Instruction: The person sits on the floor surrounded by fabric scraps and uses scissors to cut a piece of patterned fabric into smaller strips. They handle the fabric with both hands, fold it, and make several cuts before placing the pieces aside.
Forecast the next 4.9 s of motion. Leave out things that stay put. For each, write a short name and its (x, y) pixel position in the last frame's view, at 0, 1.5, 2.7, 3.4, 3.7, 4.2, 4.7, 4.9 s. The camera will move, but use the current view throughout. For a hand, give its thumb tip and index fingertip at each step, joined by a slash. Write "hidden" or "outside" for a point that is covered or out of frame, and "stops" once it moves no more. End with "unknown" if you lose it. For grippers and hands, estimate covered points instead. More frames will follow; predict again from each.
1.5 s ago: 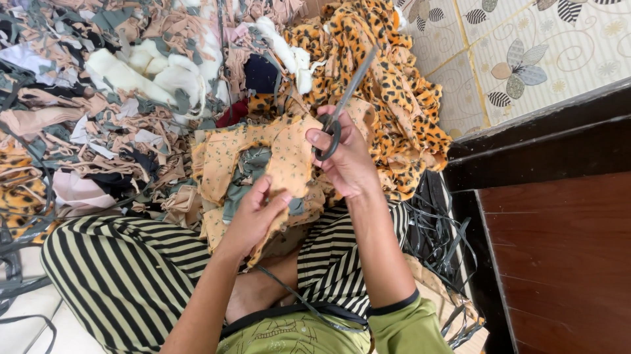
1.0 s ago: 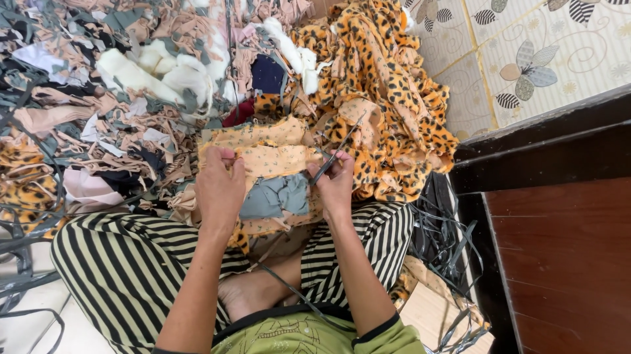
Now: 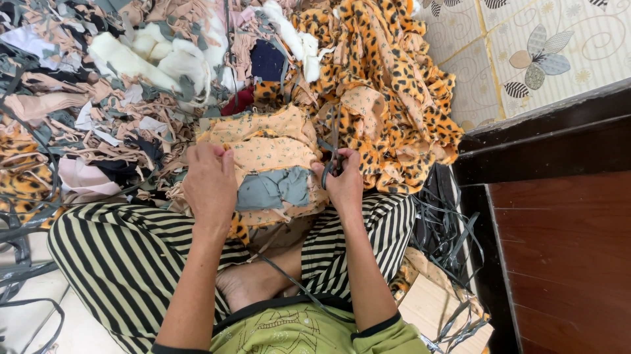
black-handled metal scissors: (333, 152) (328, 171) (342, 167) (340, 167) (323, 164) (384, 124) (386, 166) (397, 168)
peach patterned fabric strip: (273, 157) (280, 189) (297, 186) (315, 182) (309, 182) (308, 172) stops
peach patterned fabric strip with tapered end: (363, 108) (363, 108) (363, 108) (363, 108) (363, 108) (363, 108) (369, 140) (372, 145)
left hand: (226, 152)/(220, 156) (230, 191)/(220, 182) (218, 183)/(204, 171) (217, 184)/(196, 176) (206, 194)/(207, 184) (353, 148)/(349, 139) (350, 138)/(347, 132) (363, 158)/(359, 147)
right hand: (312, 167)/(338, 156) (302, 185)/(323, 173) (317, 175)/(337, 165) (321, 178)/(340, 168) (317, 185)/(331, 171) (363, 134)/(389, 128) (371, 181)/(388, 167) (375, 177)/(395, 164)

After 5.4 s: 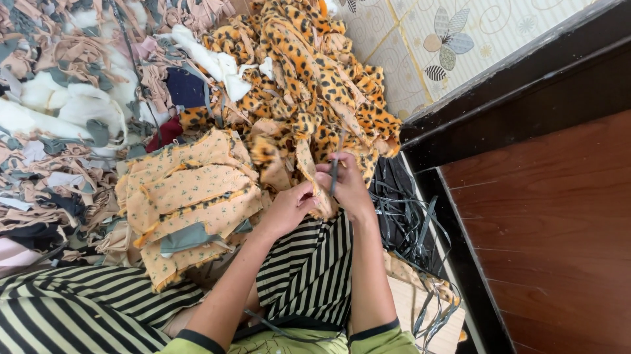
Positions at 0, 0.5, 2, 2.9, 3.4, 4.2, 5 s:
black-handled metal scissors: (336, 160) (332, 173) (328, 191) (328, 193) (311, 180) (336, 145) (369, 184)
peach patterned fabric strip with tapered end: (312, 179) (314, 176) (311, 185) (297, 200) (298, 208) (312, 170) (315, 171)
left hand: (316, 202)/(312, 199) (290, 147)/(284, 136) (309, 160)/(301, 154) (294, 171)/(289, 151) (306, 186)/(305, 158) (278, 150)/(283, 148) (307, 163)/(291, 150)
right hand: (313, 174)/(329, 156) (321, 196)/(333, 177) (313, 208)/(328, 191) (331, 218)/(324, 206) (314, 205)/(302, 192) (301, 168)/(313, 152) (339, 183)/(354, 179)

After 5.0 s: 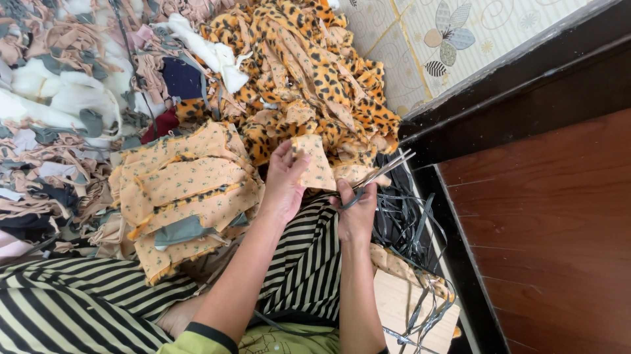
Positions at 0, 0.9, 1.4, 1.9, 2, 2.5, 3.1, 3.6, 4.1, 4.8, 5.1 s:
black-handled metal scissors: (369, 180) (348, 215) (329, 205) (322, 202) (321, 202) (317, 197) (312, 200) (313, 195) (311, 193) (312, 185) (342, 167)
peach patterned fabric strip with tapered end: (315, 165) (299, 169) (306, 189) (304, 191) (303, 194) (302, 199) (297, 205) (300, 205) (301, 209) (303, 210) (308, 202)
left hand: (307, 158)/(290, 144) (305, 181)/(304, 147) (310, 200)/(319, 161) (314, 206)/(317, 158) (314, 205)/(313, 155) (312, 201)/(307, 156) (299, 198)/(308, 168) (307, 201)/(322, 171) (317, 202)/(325, 182) (302, 199)/(305, 193) (314, 207)/(309, 186)
right hand: (338, 178)/(354, 175) (341, 238)/(341, 218) (334, 238)/(321, 221) (328, 227)/(316, 215) (327, 226)/(312, 213) (324, 223)/(308, 212) (308, 222)/(304, 214) (309, 214)/(304, 210) (291, 207)/(293, 202) (305, 206)/(309, 205) (316, 198)/(325, 166)

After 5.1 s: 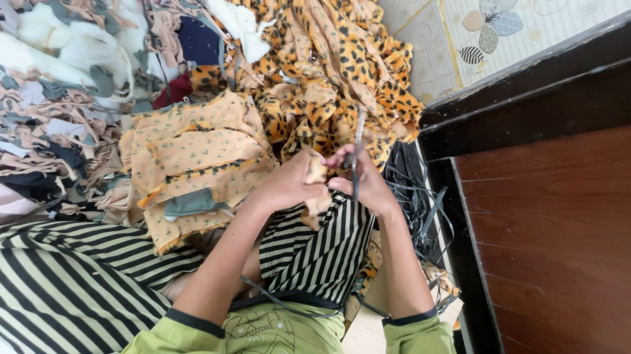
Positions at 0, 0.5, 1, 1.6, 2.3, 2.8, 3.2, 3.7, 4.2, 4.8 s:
black-handled metal scissors: (356, 152) (347, 154) (315, 175) (296, 174) (293, 177) (291, 177) (280, 175) (281, 177) stops
peach patterned fabric strip with tapered end: (317, 187) (310, 185) (241, 202) (231, 201) (225, 205) (228, 207) (235, 201) (233, 204) (245, 202) (235, 217)
left hand: (323, 192)/(319, 170) (310, 203)/(310, 192) (201, 218)/(202, 204) (187, 207)/(170, 197) (170, 199)/(158, 200) (189, 204)/(175, 194) (251, 212)/(233, 178) (221, 179)/(211, 184) (247, 205)/(231, 171) (224, 209)/(222, 191)
right hand: (325, 183)/(337, 150) (319, 173)/(330, 153) (282, 191)/(298, 174) (274, 190)/(286, 172) (270, 193)/(283, 172) (267, 193)/(282, 171) (260, 192)/(273, 171) (262, 191)/(273, 171) (263, 190)/(275, 171) (249, 216)/(258, 168)

